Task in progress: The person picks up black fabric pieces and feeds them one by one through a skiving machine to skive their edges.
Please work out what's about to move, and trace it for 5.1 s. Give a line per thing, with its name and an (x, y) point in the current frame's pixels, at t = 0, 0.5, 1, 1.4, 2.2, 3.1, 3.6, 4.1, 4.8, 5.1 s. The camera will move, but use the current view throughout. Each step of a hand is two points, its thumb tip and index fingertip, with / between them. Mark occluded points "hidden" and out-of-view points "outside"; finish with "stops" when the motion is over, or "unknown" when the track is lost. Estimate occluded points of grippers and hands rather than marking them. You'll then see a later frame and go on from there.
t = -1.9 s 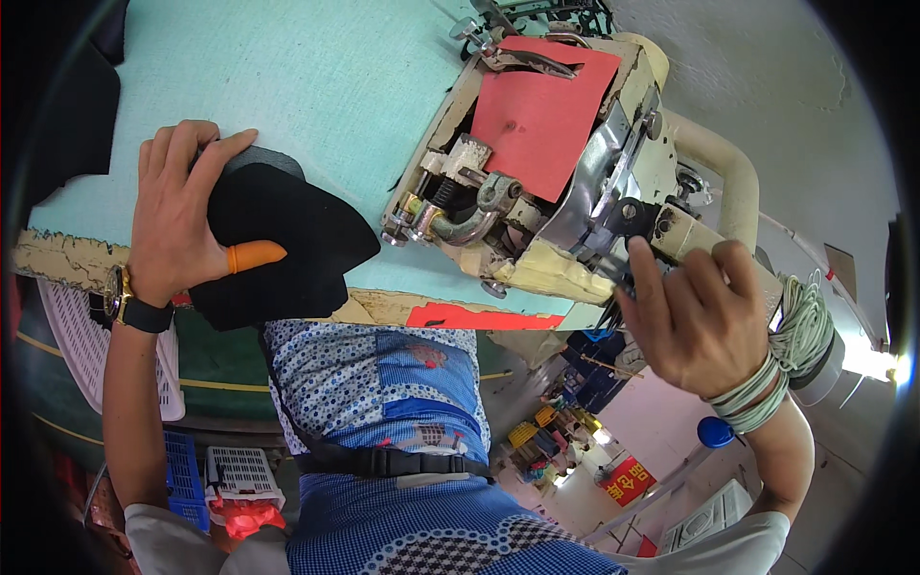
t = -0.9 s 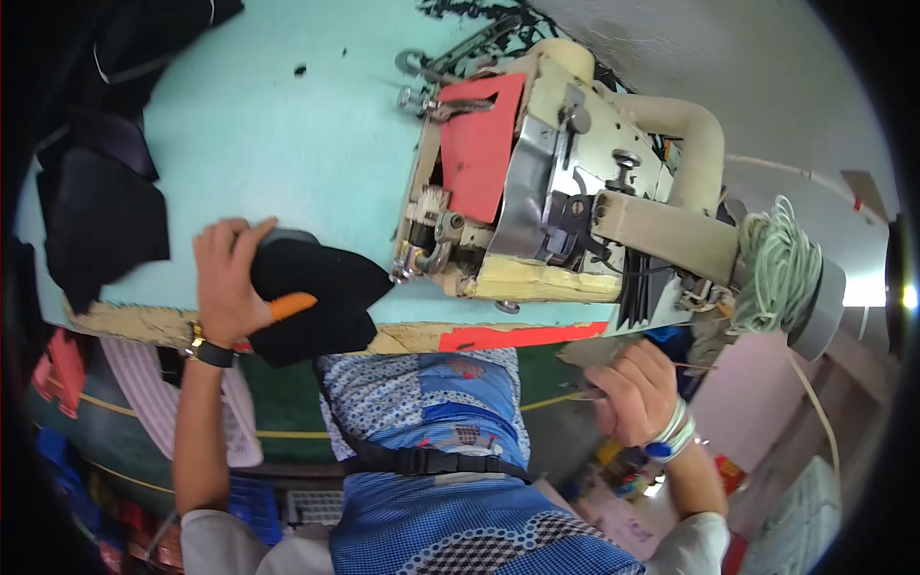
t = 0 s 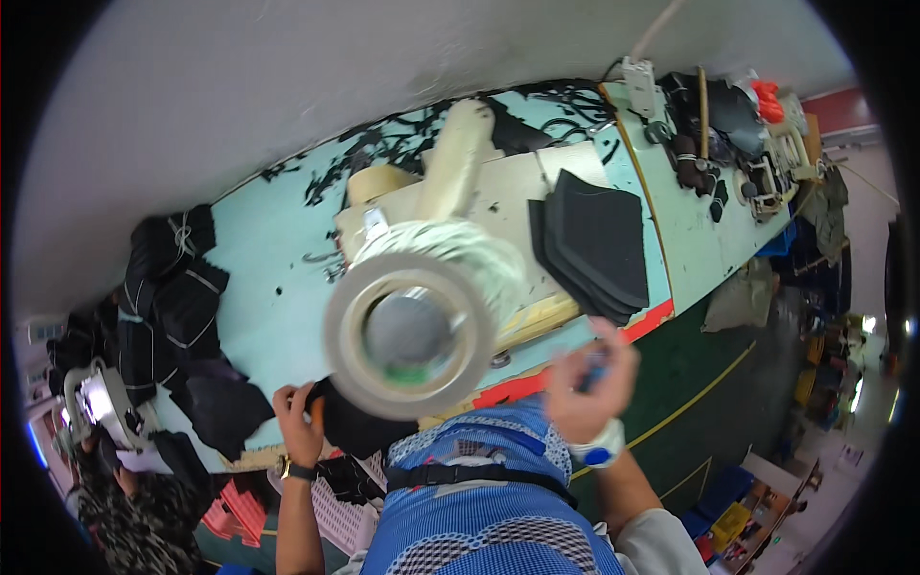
small stack of black fabric pieces: (362, 421) (384, 431) (389, 412) (356, 433) (368, 424) (368, 424) (369, 425) (356, 437) (362, 423) (387, 432)
black fabric piece: hidden hidden hidden hidden hidden (475, 421) (613, 247) hidden hidden hidden
black fabric piece: hidden hidden hidden hidden hidden hidden hidden (457, 435) (621, 243) (617, 252)
left hand: (326, 407)/(309, 389) (376, 463)/(383, 448) (401, 368)/(415, 348) (378, 372)/(386, 342) (346, 412)/(325, 371) (382, 374)/(387, 360) (327, 406)/(302, 389) (368, 372)/(377, 339) (346, 411)/(313, 377) (392, 440)/(394, 423)
right hand: (579, 343)/(608, 310) (657, 215)/(656, 210) (475, 398)/(473, 389) (468, 380)/(469, 381) (522, 299)/(526, 283) (482, 378)/(475, 376) (565, 357)/(571, 329) (474, 401)/(476, 400) (598, 327)/(606, 312) (441, 450)/(444, 431)

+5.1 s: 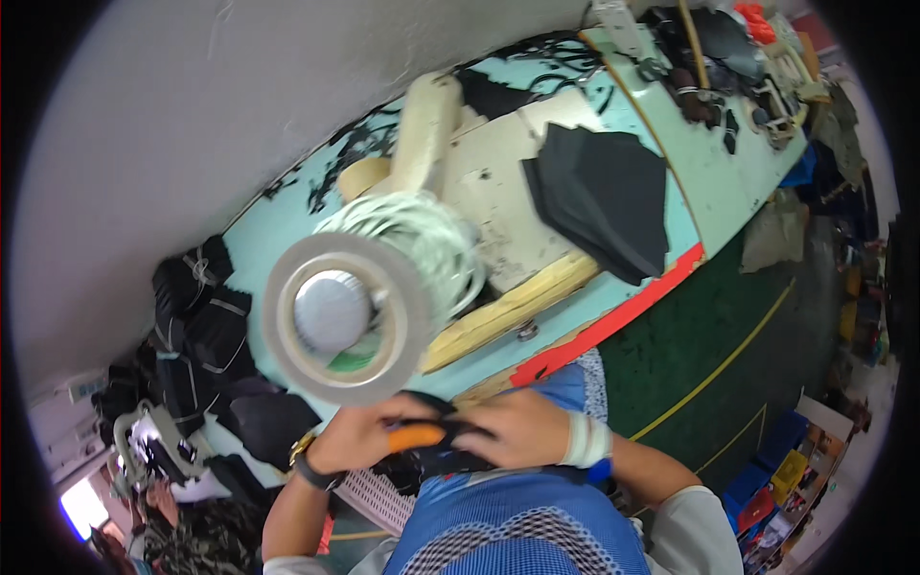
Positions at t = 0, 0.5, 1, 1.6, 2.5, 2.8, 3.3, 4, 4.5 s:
small stack of black fabric pieces: (421, 423) (411, 419) (403, 416) (389, 419) (399, 413) stops
black fabric piece: hidden (494, 394) (634, 193) (634, 196) hidden hidden hidden hidden hidden
black fabric piece: hidden hidden hidden (464, 399) (629, 198) (629, 198) (629, 198) hidden hidden
black fabric piece: hidden hidden hidden hidden hidden (465, 401) (539, 337) (629, 198) (629, 198)
black fabric piece: hidden hidden hidden hidden hidden hidden hidden (467, 396) (532, 340)
left hand: (423, 431)/(423, 413) (386, 358)/(397, 365) (377, 410)/(354, 396) (393, 353)/(398, 319) (360, 411)/(356, 403) (411, 381)/(420, 362) (371, 353)/(376, 365) (408, 364)/(417, 357) (377, 361)/(377, 366)
right hand: (471, 434)/(473, 414) (496, 347)/(496, 351) (606, 299)/(610, 286) (494, 376)/(493, 377) (467, 427)/(467, 405) (491, 400)/(488, 391) (583, 361)/(586, 339) (499, 386)/(496, 381) (576, 361)/(584, 338)

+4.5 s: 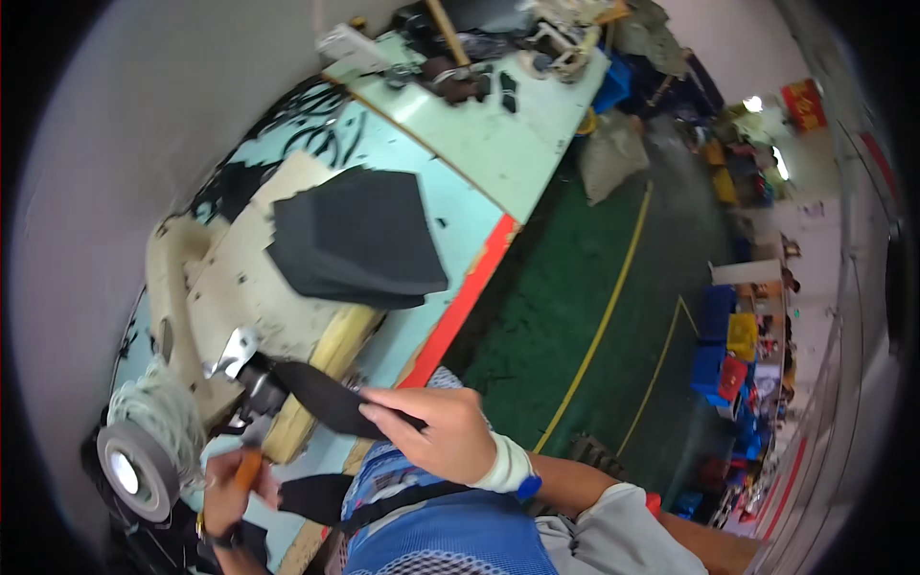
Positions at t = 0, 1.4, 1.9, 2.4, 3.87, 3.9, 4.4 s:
fanned stack of dark gray fabric pieces: (356, 237) (356, 237) (356, 237) (375, 236) (437, 193) (434, 197) (430, 267)
thick stack of black fabric pieces: (203, 550) (203, 550) (203, 550) (203, 550) (203, 550) (203, 550) (238, 539)
black fabric piece: (335, 401) (394, 226) hidden hidden hidden hidden hidden
black fabric piece: hidden (325, 454) (392, 315) hidden hidden hidden hidden
left hand: (259, 460)/(265, 464) (244, 442)/(244, 417) (322, 475)/(329, 485) (416, 353)/(409, 341) (418, 421)/(386, 416) (401, 435)/(370, 433) (248, 564)/outside
right hand: (378, 404)/(374, 382) (331, 423)/(332, 427) (428, 354)/(429, 337) (344, 171)/(349, 148) (453, 229)/(440, 210) (456, 232)/(445, 208) (338, 469)/(336, 462)

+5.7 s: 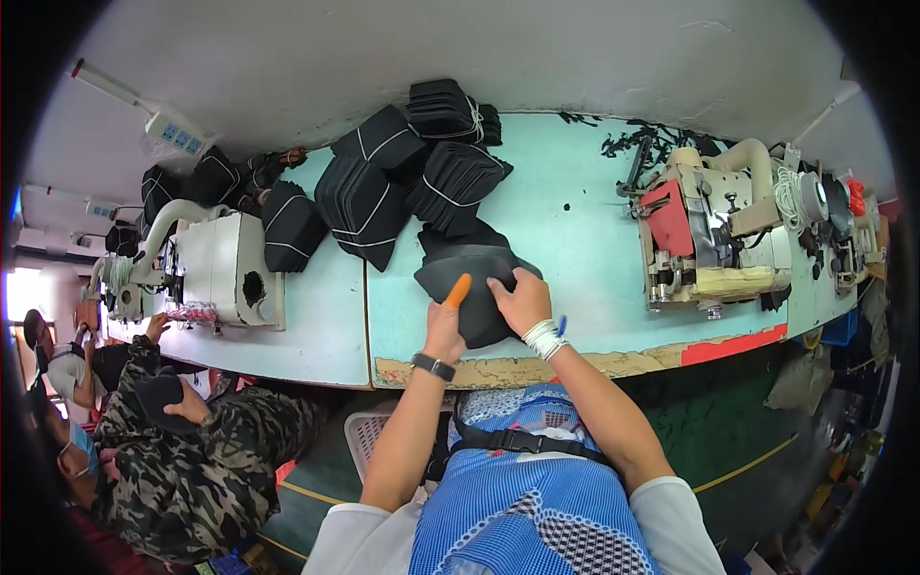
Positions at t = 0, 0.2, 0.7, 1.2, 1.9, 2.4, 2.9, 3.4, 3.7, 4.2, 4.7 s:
thick stack of black fabric pieces: (474, 287) (491, 277) (506, 278) (514, 304) (526, 319) (566, 314) (571, 317) (580, 327) (648, 327) (663, 330) (766, 288)
left hand: (464, 277)/(474, 274) (478, 275)/(484, 269) (478, 336)/(459, 292) (501, 342)/(476, 272) (502, 341)/(495, 293) (509, 348)/(510, 304) (515, 358)/(519, 318) (528, 357)/(527, 302) (589, 344)/(579, 302) (593, 331)/(588, 309) (664, 314)/(657, 302)
right hand: (498, 283)/(516, 283) (534, 285)/(565, 269) (563, 270)/(554, 278) (532, 326)/(538, 290) (535, 338)/(553, 291) (544, 349)/(575, 286) (534, 359)/(558, 291) (540, 358)/(556, 296) (589, 351)/(596, 316) (651, 357)/(649, 343) (717, 343)/(696, 329)

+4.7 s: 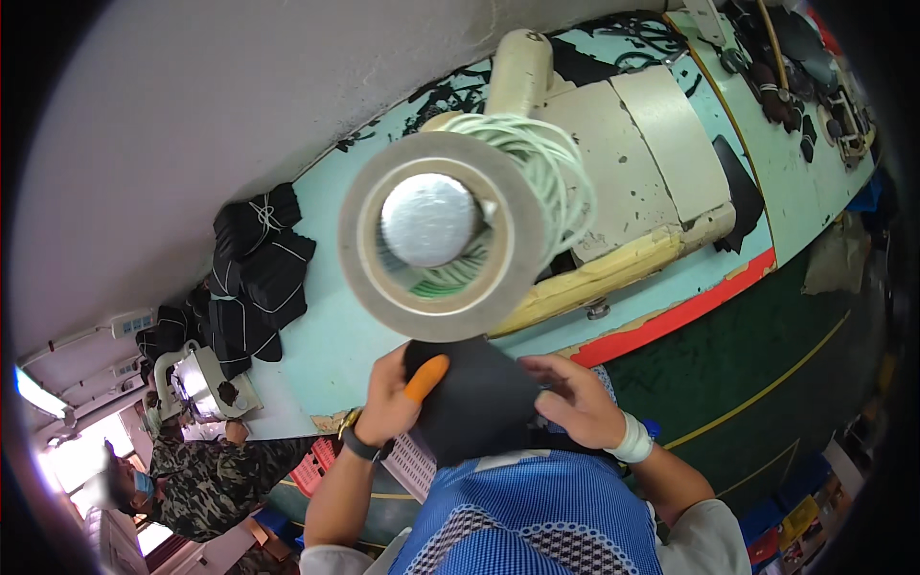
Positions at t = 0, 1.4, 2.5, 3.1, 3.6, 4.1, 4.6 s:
thick stack of black fabric pieces: (467, 398) (459, 434) (450, 440) (437, 448) (427, 454) (451, 411) (467, 380)
black fabric piece: hidden (690, 236) (674, 153) hidden hidden hidden hidden
black fabric piece: hidden hidden (671, 270) (669, 155) hidden hidden hidden
black fabric piece: hidden hidden hidden (768, 199) (674, 148) hidden hidden
black fabric piece: hidden hidden hidden hidden (731, 226) (678, 155) hidden
black fabric piece: hidden hidden hidden hidden hidden (633, 290) (677, 156)
left hand: (448, 370)/(452, 349) (456, 316)/(461, 287) (481, 318)/(491, 312) (472, 321)/(481, 317) (475, 331)/(481, 325) (430, 355)/(439, 333) (438, 387)/(437, 361)
right hand: (532, 398)/(525, 363) (725, 281)/(725, 266) (699, 298)/(702, 272) (746, 263)/(754, 242) (761, 286)/(764, 261) (695, 308)/(689, 293) (551, 379)/(556, 373)

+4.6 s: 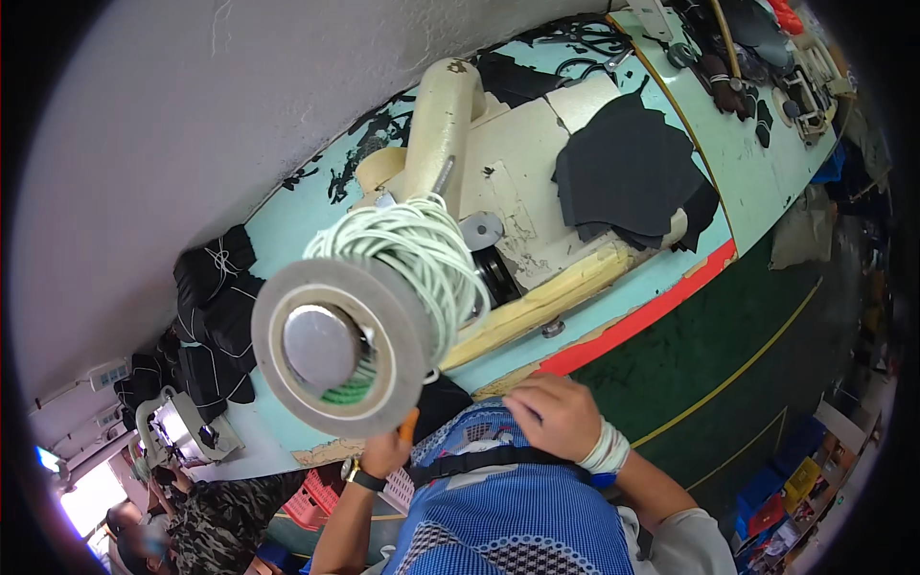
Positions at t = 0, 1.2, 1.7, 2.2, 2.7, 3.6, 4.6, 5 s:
thick stack of black fabric pieces: (438, 404) (424, 462) (434, 447) (452, 441) (453, 422) hidden (424, 426) (436, 421)
black fabric piece: hidden hidden hidden (723, 198) (630, 157) hidden hidden hidden
black fabric piece: hidden hidden hidden hidden (691, 245) (655, 177) hidden hidden
left hand: (411, 413)/(407, 389) (440, 368)/(433, 317) (439, 371)/(413, 304) (389, 359)/(396, 332) (415, 348)/(418, 348) (426, 349)/(426, 316) (398, 399)/(398, 388) (439, 354)/(452, 339)
right hand: (518, 400)/(523, 394) (591, 319)/(593, 296) (655, 264)/(659, 243) (724, 249)/(731, 228) (698, 299)/(705, 291) (552, 356)/(543, 352) (537, 385)/(537, 377) (536, 361)/(515, 374)

